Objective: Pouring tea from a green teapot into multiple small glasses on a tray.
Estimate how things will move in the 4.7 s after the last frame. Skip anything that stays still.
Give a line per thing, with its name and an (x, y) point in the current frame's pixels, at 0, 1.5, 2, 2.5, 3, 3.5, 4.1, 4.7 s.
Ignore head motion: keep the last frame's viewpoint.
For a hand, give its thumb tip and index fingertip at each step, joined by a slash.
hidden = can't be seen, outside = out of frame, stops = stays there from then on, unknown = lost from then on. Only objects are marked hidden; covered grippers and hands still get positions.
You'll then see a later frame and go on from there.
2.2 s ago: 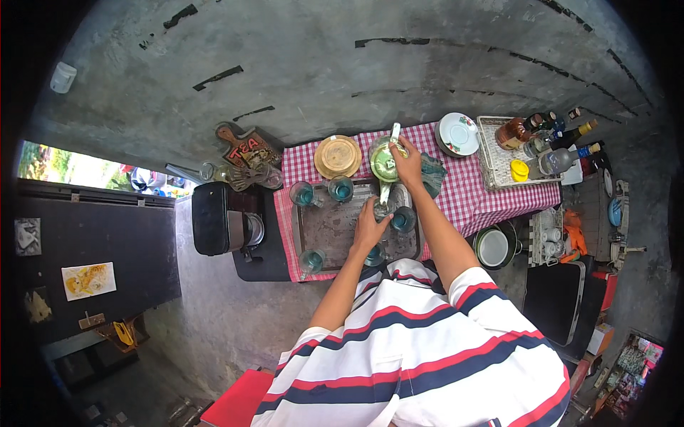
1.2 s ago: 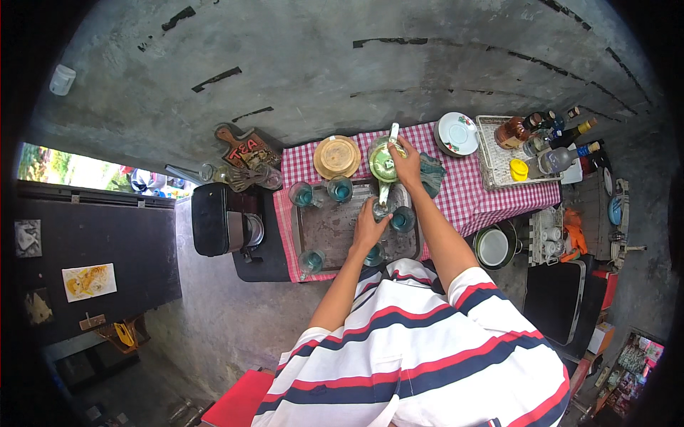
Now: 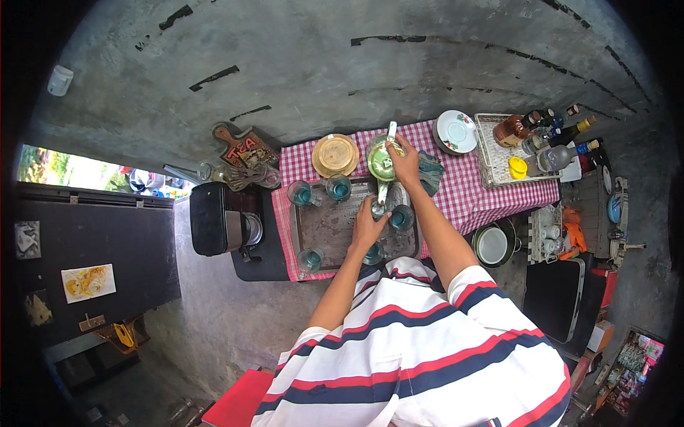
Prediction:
green teapot: (383, 159) (384, 152) (386, 145) stops
clear drinking glass: (379, 208) (379, 209) (379, 208) (384, 208) (399, 215) (420, 207) (423, 210) (420, 216)
left hand: (390, 214)/(372, 195) (389, 216)/(372, 197) (387, 216)/(374, 195) (396, 217)/(383, 191) (414, 228)/(402, 197) (421, 229)/(415, 187) (413, 228)/(410, 188) (391, 227)/(395, 207)
right hand: (386, 143)/(395, 135) (388, 131)/(394, 129) (386, 121)/(395, 123) (420, 136)/(416, 135) (414, 204)/(401, 207) (442, 193)/(419, 191) (409, 227)/(427, 194) (411, 228)/(429, 203)

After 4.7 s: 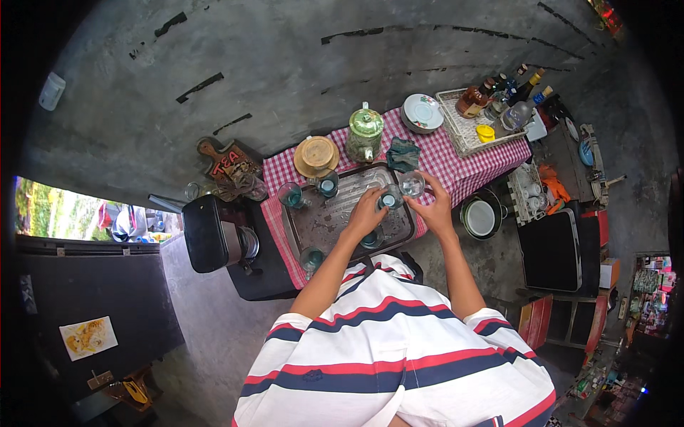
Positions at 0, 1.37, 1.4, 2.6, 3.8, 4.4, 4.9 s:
clear drinking glass: (411, 186) (405, 199) (404, 198) (400, 197) stops
right hand: (406, 198)/(417, 172) (404, 210)/(409, 185) (405, 210)/(409, 185) (405, 208)/(401, 182) (405, 210)/(398, 184) (401, 213)/(396, 187) (397, 211)/(398, 187)

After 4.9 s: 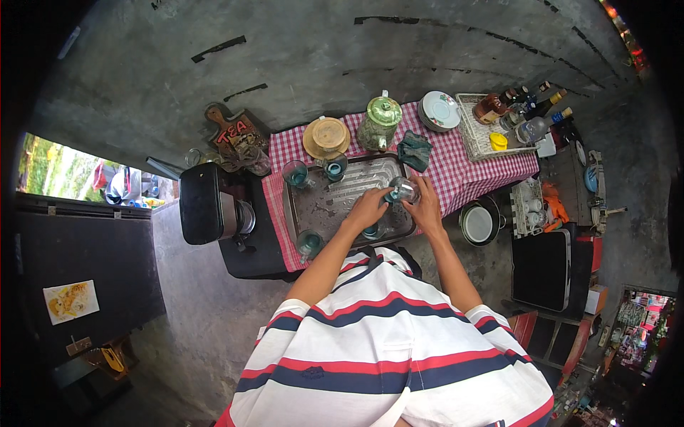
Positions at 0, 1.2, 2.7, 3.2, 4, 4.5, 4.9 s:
clear drinking glass: (405, 190) (406, 202) (366, 184) (358, 176) (366, 175) stops
left hand: (386, 205)/(390, 188) (348, 179)/(338, 152) (378, 191)/(365, 175) (374, 181)/(354, 166) (377, 184)/(363, 163) (380, 185)/(364, 167) (381, 188)/(362, 171)
right hand: (405, 202)/(409, 178) (411, 192)/(412, 190) (367, 198)/(375, 173) (397, 189)/(403, 173) (413, 120)/(410, 118) (383, 101)/(388, 109) (379, 102)/(383, 107)

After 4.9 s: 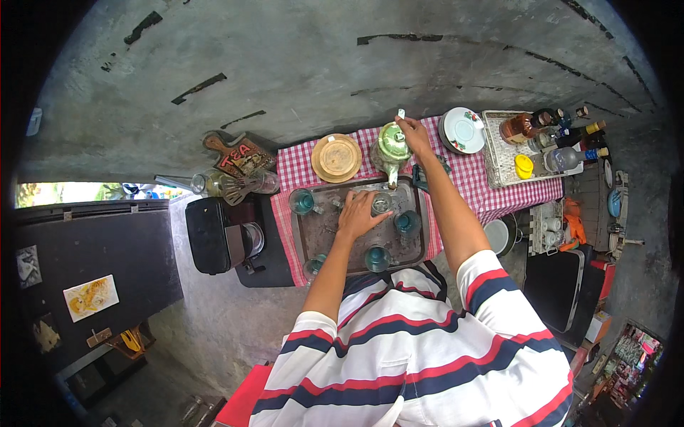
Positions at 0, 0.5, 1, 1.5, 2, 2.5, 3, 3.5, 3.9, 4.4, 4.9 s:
green teapot: (391, 147) (391, 152) (390, 156) (386, 157) (385, 159) stops
right hand: (395, 117)/(401, 120) (396, 125)/(401, 124) (393, 130)/(397, 127) (388, 131)/(395, 128) (387, 135)/(396, 128) (387, 136)/(396, 130) (387, 139)/(395, 132) stops

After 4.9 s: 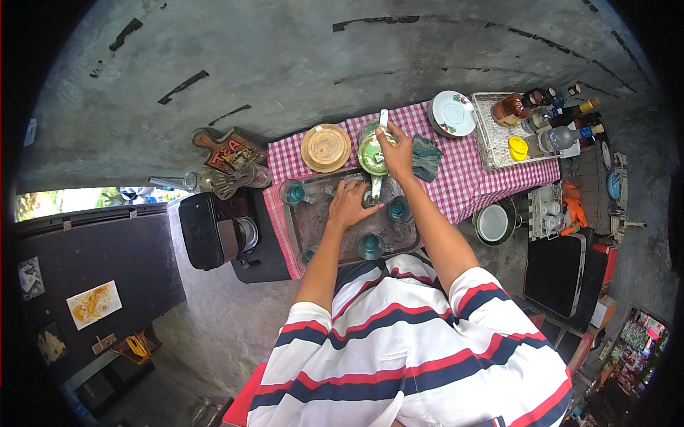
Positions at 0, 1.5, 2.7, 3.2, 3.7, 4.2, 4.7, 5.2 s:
green teapot: (374, 153) (379, 134) stops
clear drinking glass: (372, 199) (373, 195) (374, 238) (382, 244) (369, 222) (363, 192) (354, 183) (352, 179)
left hand: (382, 207)/(365, 186) (381, 206)/(368, 185) (388, 248)/(371, 224) (394, 256)/(377, 229) (381, 251)/(351, 220) (365, 244)/(345, 217) (365, 241)/(349, 212) (366, 238)/(353, 207)
right hand: (376, 130)/(386, 121) (379, 103)/(385, 107) (385, 222)/(383, 227) (387, 232)/(383, 233) (370, 217)/(376, 217) (351, 197)/(372, 184) (346, 192)/(366, 170) (344, 191)/(362, 168)

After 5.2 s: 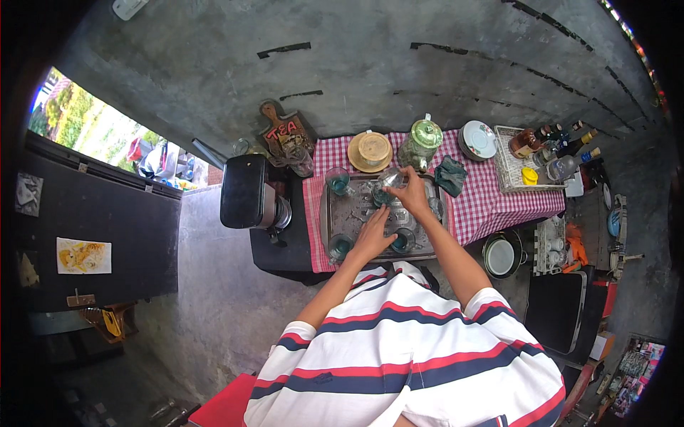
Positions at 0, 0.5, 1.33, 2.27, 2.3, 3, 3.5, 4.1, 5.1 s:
clear drinking glass: (391, 180) (388, 185) (389, 185) (395, 188) (395, 190) (393, 184) (396, 183) (396, 213) (397, 226)
left hand: (395, 238)/(386, 208) (395, 236)/(386, 207) (394, 236)/(385, 208) (392, 240)/(387, 213) (392, 240)/(387, 213) (390, 236)/(384, 208) (391, 231)/(385, 204) (405, 225)/(388, 197) (408, 235)/(392, 213)
right hand: (383, 189)/(400, 172) (381, 196)/(396, 176) (382, 194)/(395, 172) (386, 197)/(404, 178) (386, 198)/(404, 179) (385, 194)/(403, 176) (387, 191)/(407, 176) (402, 201)/(399, 207) (424, 209)/(417, 218)

